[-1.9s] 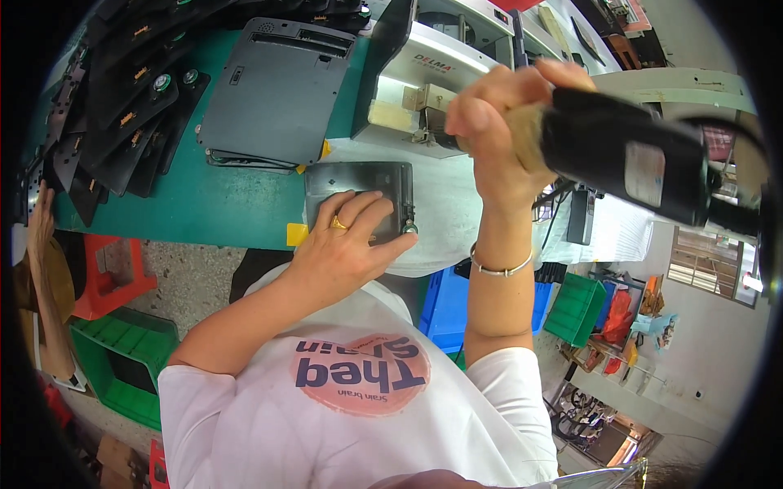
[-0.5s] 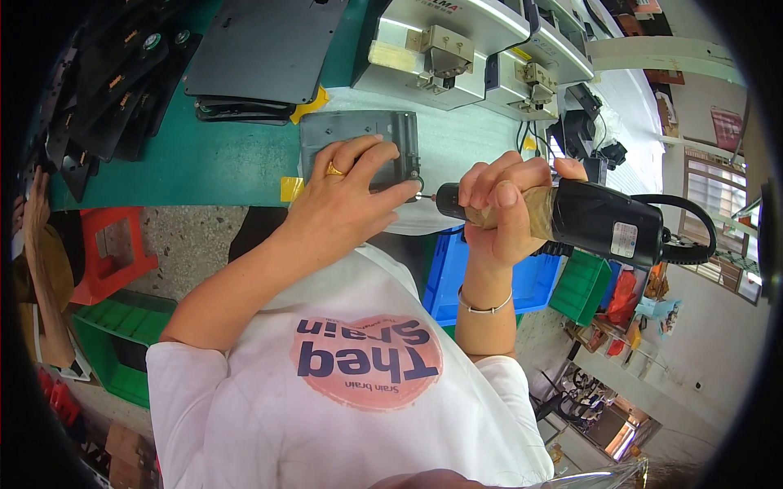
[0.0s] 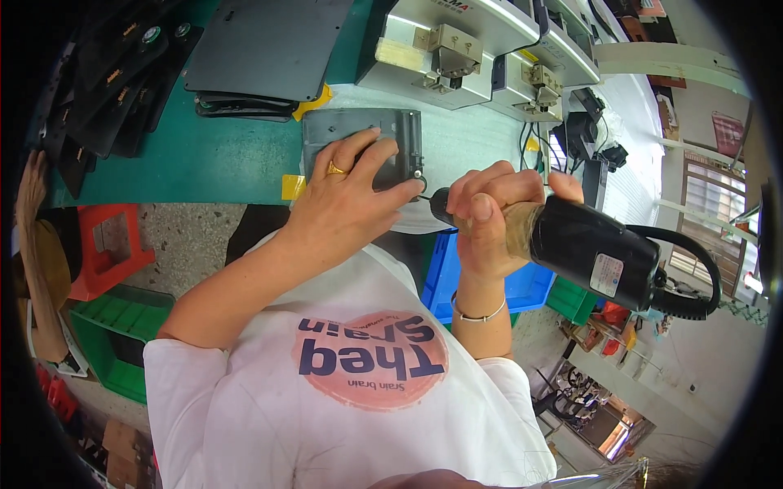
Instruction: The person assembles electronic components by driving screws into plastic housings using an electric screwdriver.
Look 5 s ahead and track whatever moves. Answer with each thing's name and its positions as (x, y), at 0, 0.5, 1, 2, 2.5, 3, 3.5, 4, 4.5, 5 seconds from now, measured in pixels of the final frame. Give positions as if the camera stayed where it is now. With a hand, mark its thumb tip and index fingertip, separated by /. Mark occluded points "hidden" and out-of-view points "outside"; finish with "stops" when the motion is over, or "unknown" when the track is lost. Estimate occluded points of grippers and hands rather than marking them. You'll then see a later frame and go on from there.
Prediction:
black electric screwdriver with taped grip: (553, 235) (558, 232) (652, 190) (643, 100) (560, 194) (528, 190) (520, 187) (487, 179) (470, 212) (500, 188)
left hand: (388, 216)/(416, 188) (390, 216)/(418, 188) (381, 220)/(409, 193) (366, 225)/(392, 188) (346, 219)/(361, 201) (344, 213)/(364, 198) (342, 213)/(362, 200) (359, 205)/(359, 193) stops
right hand: (474, 194)/(552, 174) (489, 181)/(553, 182) (636, 142)/(669, 157) (603, 71)/(630, 65) (494, 178)/(546, 128) (434, 175)/(497, 132) (426, 176)/(490, 130) (373, 177)/(453, 81) (357, 193)/(395, 131) (384, 185)/(453, 133)

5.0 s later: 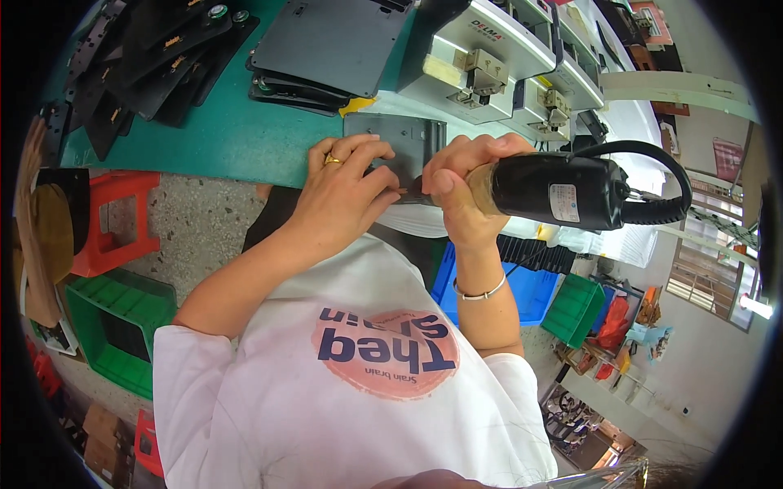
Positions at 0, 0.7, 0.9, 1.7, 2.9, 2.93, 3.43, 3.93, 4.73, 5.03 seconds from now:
black electric screwdriver with taped grip: (519, 187) (524, 182) (516, 177) (645, 187) (632, 152) (631, 160) (533, 190) (517, 189) (512, 199) (513, 206)
left hand: (389, 199)/(385, 188) (390, 204)/(384, 192) (389, 204)/(387, 189) (381, 206)/(383, 195) (372, 212)/(381, 181) (373, 210)/(382, 180) (379, 211)/(380, 186) stops
right hand: (421, 179)/(483, 140) (446, 172)/(512, 118) (429, 173)/(493, 131) (628, 144)/(659, 159) (608, 125)/(636, 108) (608, 136)/(637, 115) (455, 174)/(514, 131) (436, 173)/(497, 131) (433, 165)/(503, 142) (437, 170)/(506, 146)

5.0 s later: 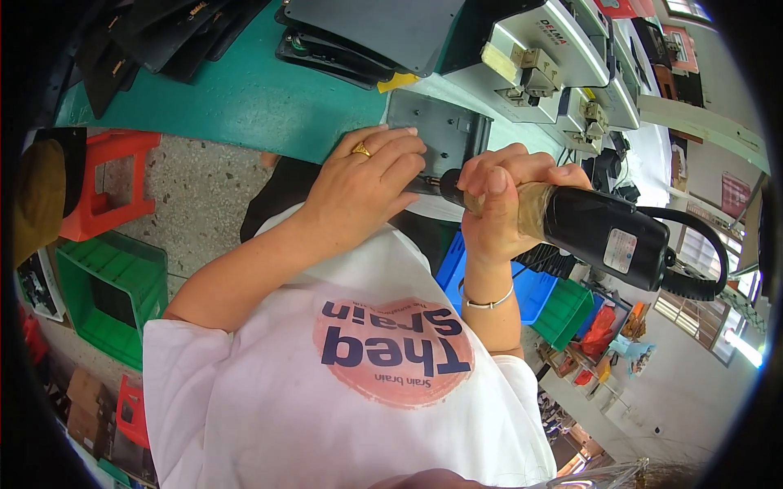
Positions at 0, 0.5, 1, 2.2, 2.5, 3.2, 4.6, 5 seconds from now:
black electric screwdriver with taped grip: (560, 218) (595, 215) (612, 242) (581, 221) (582, 215) (643, 205) (647, 126) (660, 165)
dark gray plastic housing plate: (433, 141) (433, 141) (485, 98) outside outside stops
left hand: (410, 200)/(416, 171) (389, 192)/(400, 174) (381, 125)/(398, 95) (370, 3)/outside (389, 4)/outside unknown
right hand: (490, 167)/(560, 155) (576, 187)/(613, 167) (613, 220)/(629, 215) (570, 189)/(593, 183) (567, 182)/(590, 176) (639, 178)/(662, 165) (604, 80)/(638, 74) (637, 110)/(677, 123)

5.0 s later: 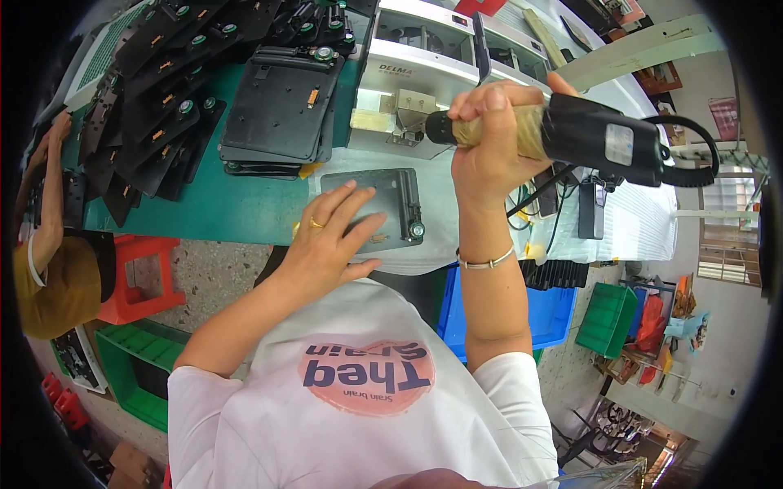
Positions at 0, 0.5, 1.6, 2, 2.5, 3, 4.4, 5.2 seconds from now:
black electric screwdriver with taped grip: (553, 131) (522, 103) (528, 200) (516, 204) (510, 227) (511, 215) (537, 135) (540, 142)
left hand: (369, 263)/(378, 218) (379, 258)/(385, 217) (396, 260)/(414, 239) (396, 259)/(413, 238) (392, 258)/(413, 241) (392, 254)/(412, 240) (365, 467)/(364, 477) (398, 463)/(435, 477)
right hand: (492, 93)/(554, 73) (441, 85)/(493, 41) (474, 183)/(516, 144) (444, 189)/(498, 144) (437, 201)/(494, 182) (438, 210)/(499, 177) (469, 98)/(534, 74) (478, 101)/(544, 84)

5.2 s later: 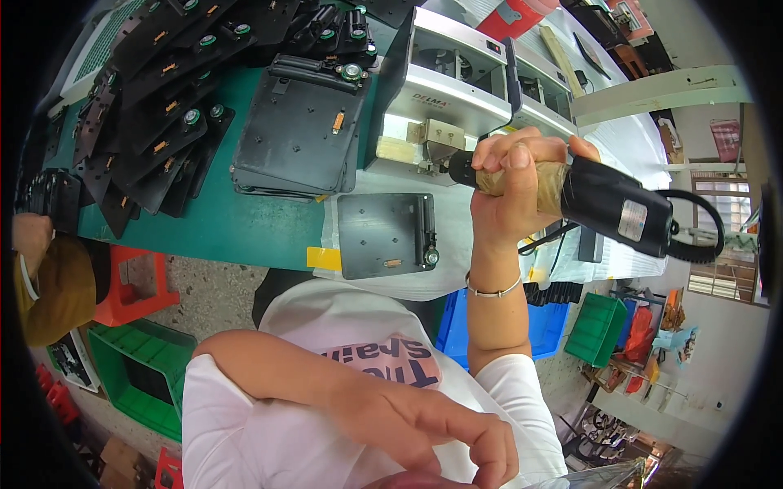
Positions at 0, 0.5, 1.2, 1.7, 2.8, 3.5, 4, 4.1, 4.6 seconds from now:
black electric screwdriver with taped grip: (570, 193) (570, 182) (565, 165) (552, 281) (534, 290) (537, 283) (621, 226) (624, 211) (618, 200)
left hand: outside (417, 487)/outside (399, 292)/(403, 284) (406, 278)/(426, 262) (405, 275)/(426, 262) (408, 274)/(429, 259) (403, 284)/(421, 264) stops
right hand: (514, 145)/(579, 134) (515, 140)/(582, 118) (501, 155)/(549, 104) (507, 268)/(557, 233) (469, 258)/(532, 239) (481, 248)/(536, 241) (598, 186)/(635, 185) (601, 172)/(637, 173) (596, 160)/(631, 162)

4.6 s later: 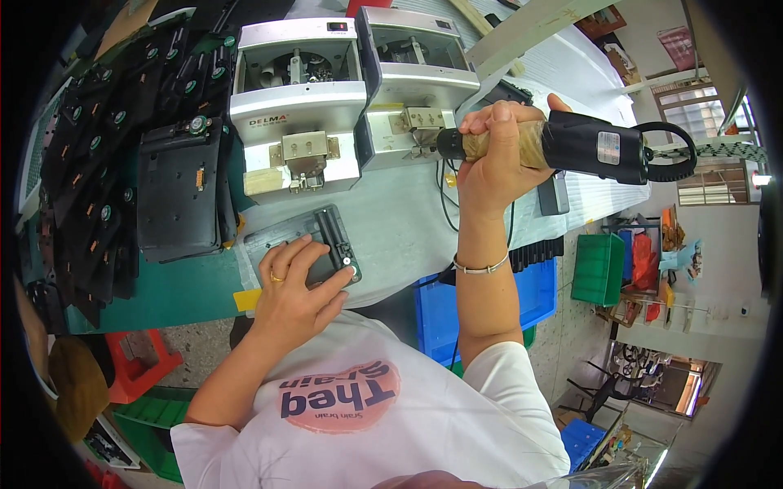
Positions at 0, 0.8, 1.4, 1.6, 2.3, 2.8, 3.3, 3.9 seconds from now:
black electric screwdriver with taped grip: (548, 144) (537, 116) (419, 265) (409, 261) (366, 268) (382, 277) (394, 335) (561, 164)
left hand: (337, 297)/(346, 276) (308, 306)/(308, 277) (310, 307)/(315, 291) (310, 307)/(314, 291) (315, 299)/(313, 285) (317, 295)/(313, 288) (320, 294)/(315, 287) (315, 298)/(313, 291)
right hand: (501, 106)/(553, 93) (480, 96)/(524, 73) (343, 264)/(381, 209) (335, 261)/(372, 209) (293, 278)/(306, 217) (304, 272)/(326, 239) (311, 305)/(354, 290) (510, 120)/(572, 111)

